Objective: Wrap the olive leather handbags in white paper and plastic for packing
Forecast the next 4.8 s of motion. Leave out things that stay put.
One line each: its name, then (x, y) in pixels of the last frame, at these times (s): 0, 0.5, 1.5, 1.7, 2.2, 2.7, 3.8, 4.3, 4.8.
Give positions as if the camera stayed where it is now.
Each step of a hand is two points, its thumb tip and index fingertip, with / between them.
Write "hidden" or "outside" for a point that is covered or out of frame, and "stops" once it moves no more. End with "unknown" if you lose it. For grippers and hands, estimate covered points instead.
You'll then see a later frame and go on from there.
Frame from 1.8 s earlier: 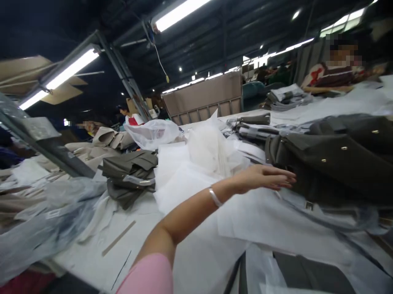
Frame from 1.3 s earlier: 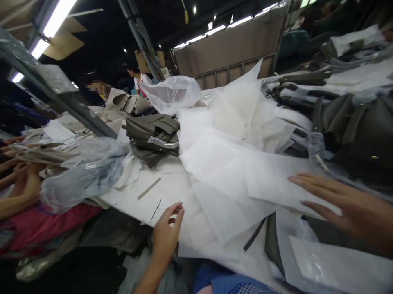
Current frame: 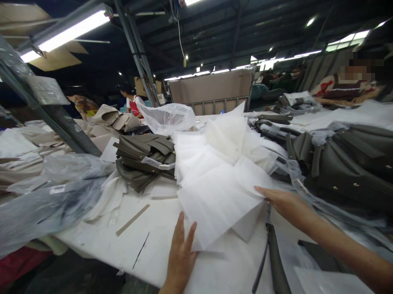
stack of white wrapping sheets: (215, 188) (211, 177) (206, 174) (207, 177) (207, 171) (209, 165) (229, 147) (244, 159) (238, 165)
olive leather handbag: (150, 153) (150, 153) (150, 153) (150, 153) (150, 153) (148, 150) (158, 148) (183, 162) (194, 159)
left hand: (187, 247)/(195, 224) (189, 222)/(203, 207) (204, 179)/(203, 173) (192, 180)/(199, 181) (177, 174)/(185, 166) (174, 162)/(174, 157) (144, 151)/(142, 141) (148, 162)/(158, 147) (184, 183)/(199, 166)
right hand: (269, 199)/(255, 191) (241, 188)/(228, 175) (224, 180)/(225, 165) (214, 187)/(219, 170) (215, 187)/(221, 171) (218, 188)/(222, 172) (178, 174)/(180, 168) (263, 183)/(274, 197) (261, 165)/(263, 164)

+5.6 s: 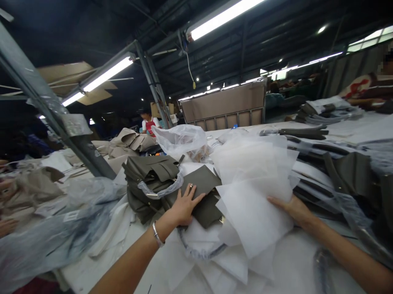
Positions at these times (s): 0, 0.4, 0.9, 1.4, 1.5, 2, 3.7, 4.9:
stack of white wrapping sheets: (255, 189) (249, 187) (223, 151) (194, 186) (187, 195) (190, 214) (190, 214) (174, 177)
olive leather handbag: (201, 194) (193, 187) (181, 168) (168, 148) (173, 171) (185, 178) (212, 173) (215, 185)
left hand: (191, 215)/(206, 193) (185, 196)/(194, 183) unknown
right hand: (268, 194)/(270, 187) (267, 191)/(269, 183) (248, 176)/(247, 155) unknown

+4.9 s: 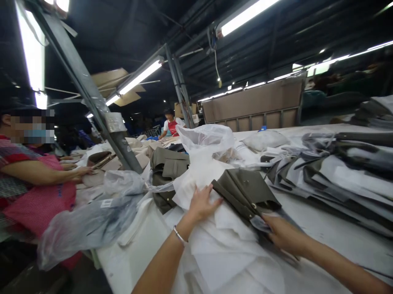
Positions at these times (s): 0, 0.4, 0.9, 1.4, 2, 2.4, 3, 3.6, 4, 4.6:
stack of white wrapping sheets: (201, 180) (202, 189) (202, 189) (202, 189) (202, 189) (202, 189) (202, 189) (180, 180) (186, 175) (186, 175)
olive leather handbag: (247, 194) (250, 197) (249, 196) (248, 195) (247, 196) (248, 197) (233, 194) (206, 191) (217, 209) (221, 223)
pile of olive handbags: (167, 174) (167, 174) (167, 174) (167, 174) (167, 174) (166, 174) (170, 165) (167, 157) (161, 169) (161, 169)
left hand: (221, 198)/(216, 184) (154, 196)/(161, 177) (155, 205)/(169, 189) (161, 205)/(170, 184) (158, 213)/(171, 190) (168, 210)/(172, 190) (159, 160)/(157, 157) (170, 170)/(169, 162) (109, 228)/(108, 216) (186, 281)/(164, 263)

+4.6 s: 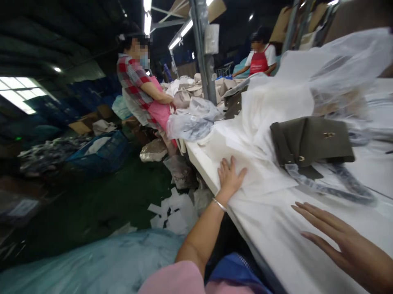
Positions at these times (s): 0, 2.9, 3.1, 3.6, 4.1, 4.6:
white wrapping sheet: hidden hidden (182, 215) (182, 128) (310, 112) (363, 170)

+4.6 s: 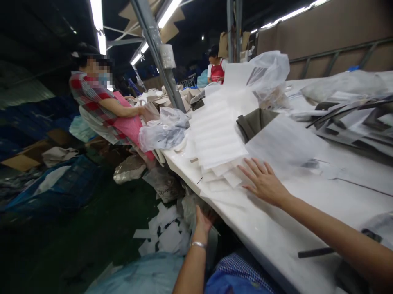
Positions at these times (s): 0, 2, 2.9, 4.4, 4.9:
white wrapping sheet: hidden hidden (244, 140) (236, 147) (236, 147)
right hand: (243, 185)/(238, 169) (235, 189)/(228, 180) (262, 182)/(256, 183) unknown

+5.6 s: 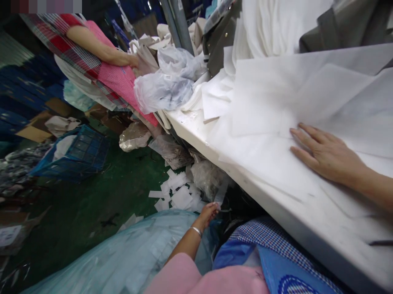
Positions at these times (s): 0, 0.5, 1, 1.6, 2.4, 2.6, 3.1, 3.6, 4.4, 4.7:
white wrapping sheet: (359, 106) (359, 106) (359, 106) (359, 106) (359, 106) (359, 106) (359, 106) (359, 106) (351, 127) outside
white wrapping sheet: (279, 94) (279, 94) (279, 94) (279, 94) (279, 94) (279, 94) (279, 94) (279, 94) (266, 108) (287, 114)
clear plastic strip: (221, 194) (199, 197) (182, 205) (181, 203) hidden hidden hidden hidden hidden hidden
left hand: (218, 203)/(219, 204) (188, 201)/(189, 202) (144, 196)/(148, 195) (156, 181)/(161, 184) (222, 162)/(222, 161) unknown
right hand: (294, 149)/(292, 129) (297, 150)/(293, 130) (299, 151)/(294, 131) (298, 150)/(294, 131) (298, 149)/(295, 131) (298, 148)/(294, 131) (296, 148)/(294, 131) (320, 140)/(309, 126) outside unknown

